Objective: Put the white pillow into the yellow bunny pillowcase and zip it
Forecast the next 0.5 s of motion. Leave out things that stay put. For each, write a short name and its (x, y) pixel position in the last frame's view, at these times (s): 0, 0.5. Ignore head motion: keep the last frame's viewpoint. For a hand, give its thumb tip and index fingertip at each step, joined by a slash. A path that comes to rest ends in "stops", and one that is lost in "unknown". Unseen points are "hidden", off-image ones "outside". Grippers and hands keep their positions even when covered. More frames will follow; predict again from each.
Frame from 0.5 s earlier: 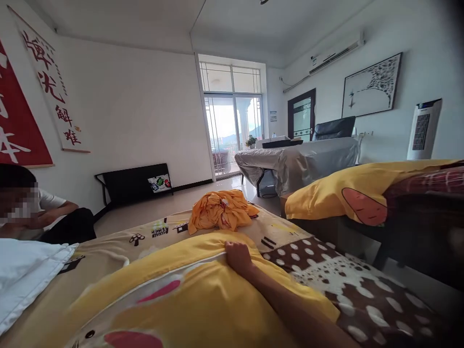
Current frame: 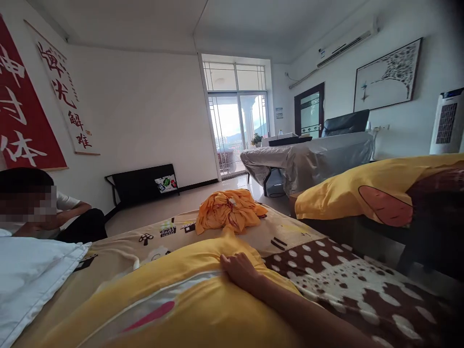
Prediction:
yellow bunny pillowcase with pillow inside: (174, 304) (172, 277)
right hand: (228, 261)/(225, 263) (225, 238)/(220, 242)

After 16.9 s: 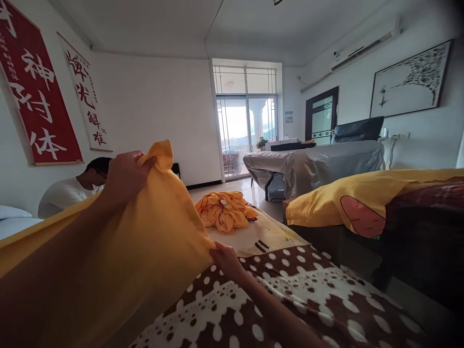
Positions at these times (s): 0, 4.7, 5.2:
yellow bunny pillowcase with pillow inside: (94, 266) (49, 309) (74, 302)
right hand: (208, 251)/(212, 259) (181, 270)/(182, 273) (199, 280)/(196, 283)

